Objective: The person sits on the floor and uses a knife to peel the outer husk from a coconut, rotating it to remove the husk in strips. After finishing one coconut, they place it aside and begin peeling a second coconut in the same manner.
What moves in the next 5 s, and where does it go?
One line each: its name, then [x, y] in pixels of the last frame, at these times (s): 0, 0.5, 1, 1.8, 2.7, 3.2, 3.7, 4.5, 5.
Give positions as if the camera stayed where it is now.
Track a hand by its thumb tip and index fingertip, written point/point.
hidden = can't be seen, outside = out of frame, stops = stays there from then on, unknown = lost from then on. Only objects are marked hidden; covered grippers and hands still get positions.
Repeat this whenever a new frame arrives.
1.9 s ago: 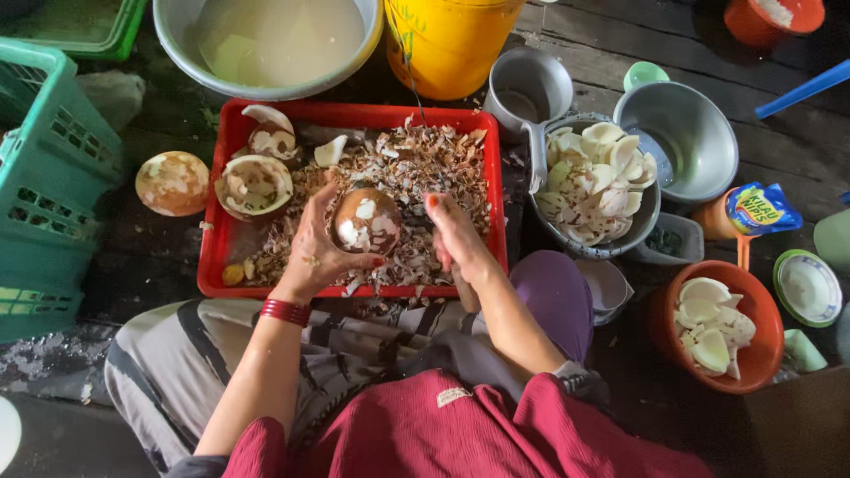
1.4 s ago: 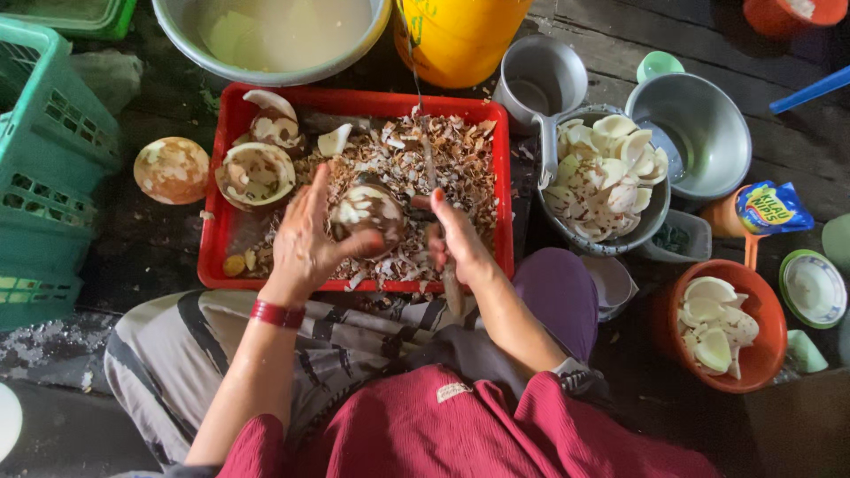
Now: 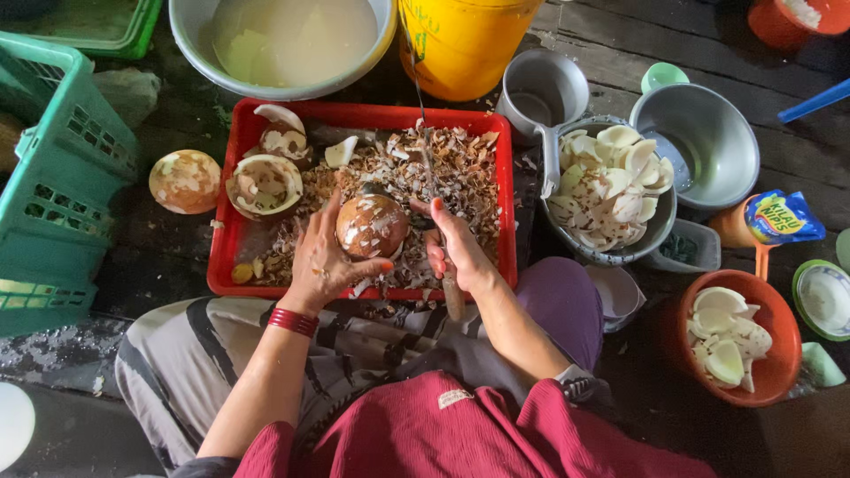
large wooden-handled knife: [434, 199] [436, 218] [441, 236] [410, 220] [429, 213] [408, 216] [434, 174] stops
dark metal peeler: [421, 220] hidden hidden hidden hidden hidden [433, 225] [434, 213] [444, 192]
left hand: [388, 266]/[339, 190] [396, 262]/[348, 198] [390, 266]/[358, 192] [405, 260]/[368, 192] [400, 268]/[355, 185] [391, 252]/[363, 184] [392, 270]/[361, 188] [408, 260]/[358, 183] [409, 257]/[367, 179]
right hand: [439, 204]/[410, 206] [416, 219]/[410, 199] [424, 221]/[417, 218] [402, 204]/[418, 202] [425, 211]/[417, 202] [405, 213]/[413, 213] [448, 235]/[447, 223] [448, 224]/[447, 207] [444, 192]/[425, 176]

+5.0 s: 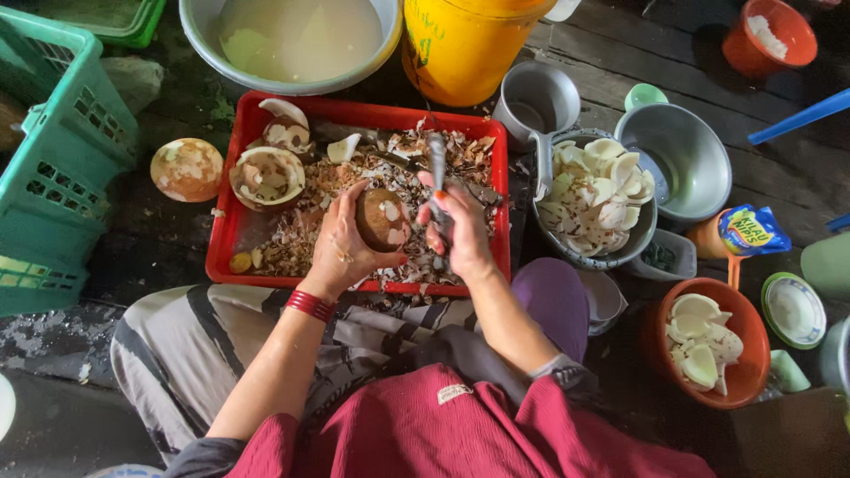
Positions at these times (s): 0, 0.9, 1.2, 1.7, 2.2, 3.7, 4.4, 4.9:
brown whole coconut: [380, 220] [369, 236] [369, 235] [376, 231] [383, 239] [368, 231] [384, 230] [373, 227]
dark metal peeler: [438, 197] [366, 210] [372, 210] [402, 187] [402, 201] [338, 232] [401, 193] [351, 233]
left hand: [402, 259]/[364, 181] [403, 245]/[362, 204] [396, 239]/[370, 198] [400, 261]/[378, 195] [396, 272]/[365, 211] [381, 239]/[364, 201] [404, 268]/[381, 190] [397, 237]/[373, 202]
right hand: [439, 196]/[420, 181] [390, 202]/[389, 195] [385, 198]/[388, 194] [406, 188]/[399, 189] [391, 203]/[390, 207] [360, 227]/[360, 214] [400, 206]/[389, 206] [392, 220]/[402, 199]

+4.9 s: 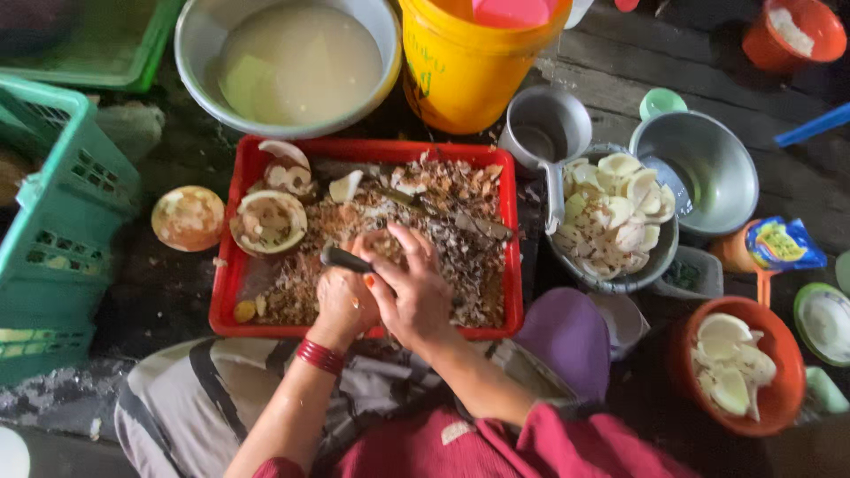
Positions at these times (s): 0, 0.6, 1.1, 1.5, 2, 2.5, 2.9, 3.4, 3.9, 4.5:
dark metal peeler: [356, 264] [402, 221] [396, 222] [399, 236] [413, 218] [392, 233] [414, 226] [404, 219] [369, 248] [380, 257]
left hand: [403, 265]/[378, 230] [403, 305]/[391, 230] [404, 287]/[379, 235] [404, 291]/[383, 234] [412, 287]/[372, 219] [405, 275]/[378, 235] [388, 299]/[362, 223] [405, 292]/[380, 233] [407, 283]/[380, 230] [406, 269]/[383, 226]
right hand: [397, 249]/[407, 226] [406, 221]/[392, 226] [390, 235]/[387, 227] [389, 232]/[389, 227] [411, 234]/[400, 232] [393, 227]/[392, 239] [422, 228]/[402, 229] [407, 228]/[396, 225] [389, 245]/[386, 233] [394, 250]/[394, 236]

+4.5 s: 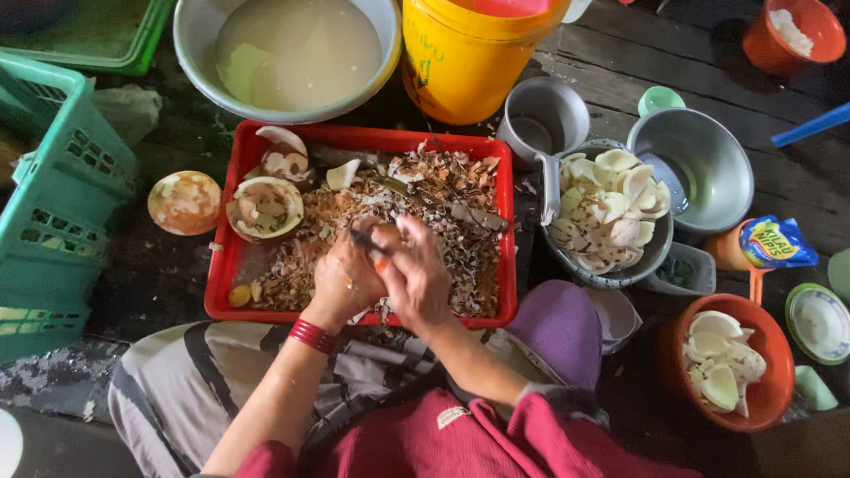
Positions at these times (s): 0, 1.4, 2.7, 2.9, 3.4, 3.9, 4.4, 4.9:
dark metal peeler: [376, 248] [400, 216] [402, 212] [369, 236] [395, 209] [394, 203] [381, 226] [390, 219]
left hand: [401, 261]/[379, 217] [406, 289]/[381, 224] [399, 290]/[382, 228] [399, 261]/[383, 217] [395, 266]/[380, 224] [399, 281]/[372, 223] [400, 264]/[374, 219] [399, 267]/[366, 207]
right hand: [390, 241]/[390, 227] [398, 215]/[397, 212] [400, 225]/[392, 223] [389, 241]/[391, 229] [397, 213]/[390, 219] [386, 214]/[374, 211] [382, 221]/[386, 211] [403, 232]/[401, 229]

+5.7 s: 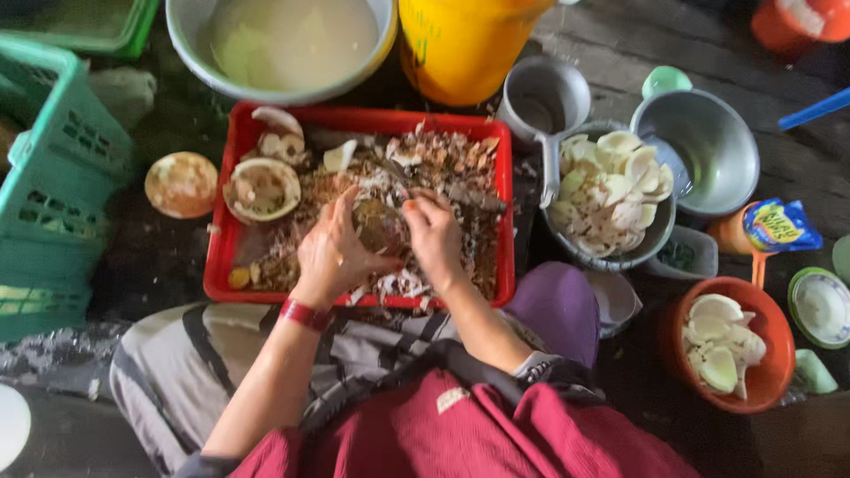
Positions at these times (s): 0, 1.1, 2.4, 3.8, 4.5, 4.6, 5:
dark metal peeler: [402, 194] [356, 233] [390, 214] hidden [361, 237] [392, 202] [398, 189]
left hand: [390, 255]/[357, 189] [397, 244]/[373, 191] [392, 264]/[370, 199] [402, 255]/[378, 205] [398, 235]/[382, 196] [401, 253]/[380, 207] [400, 257]/[377, 207]
right hand: [400, 208]/[394, 215] [371, 233]/[374, 213] [388, 226]/[388, 228] [390, 216]/[388, 219] [379, 237]/[381, 222] [394, 208]/[385, 216] [387, 207]/[380, 214]

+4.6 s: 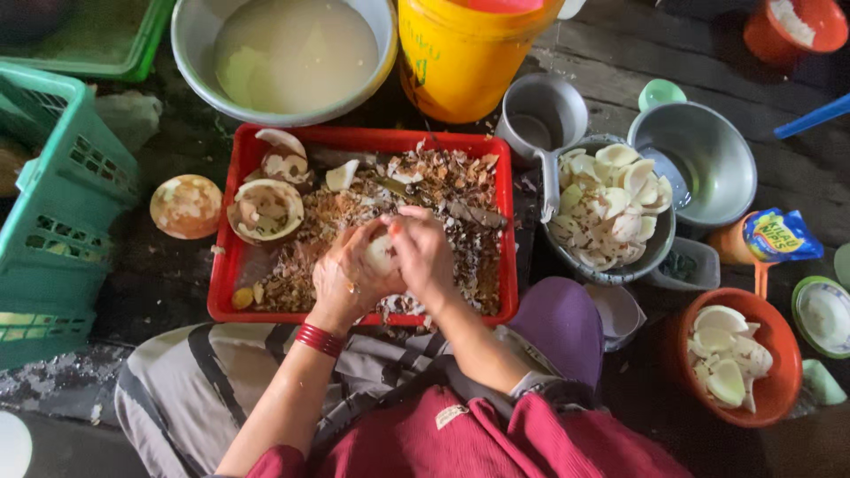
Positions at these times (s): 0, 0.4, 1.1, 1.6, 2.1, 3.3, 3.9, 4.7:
dark metal peeler: [392, 219] [398, 206] [409, 206] [417, 206] [356, 249] [401, 228] [381, 236] [413, 208]
left hand: [402, 269]/[380, 224] [400, 273]/[377, 224] [404, 267]/[373, 213] [404, 283]/[371, 215] [396, 258]/[373, 216] [404, 293]/[376, 229] [400, 272]/[378, 221] [406, 286]/[371, 218]
right hand: [394, 224]/[386, 232] [387, 224]/[381, 230] [393, 234]/[392, 232] [409, 227]/[398, 230] [385, 246]/[383, 233] [411, 225]/[406, 225] [395, 240]/[397, 232] [415, 222]/[404, 225]

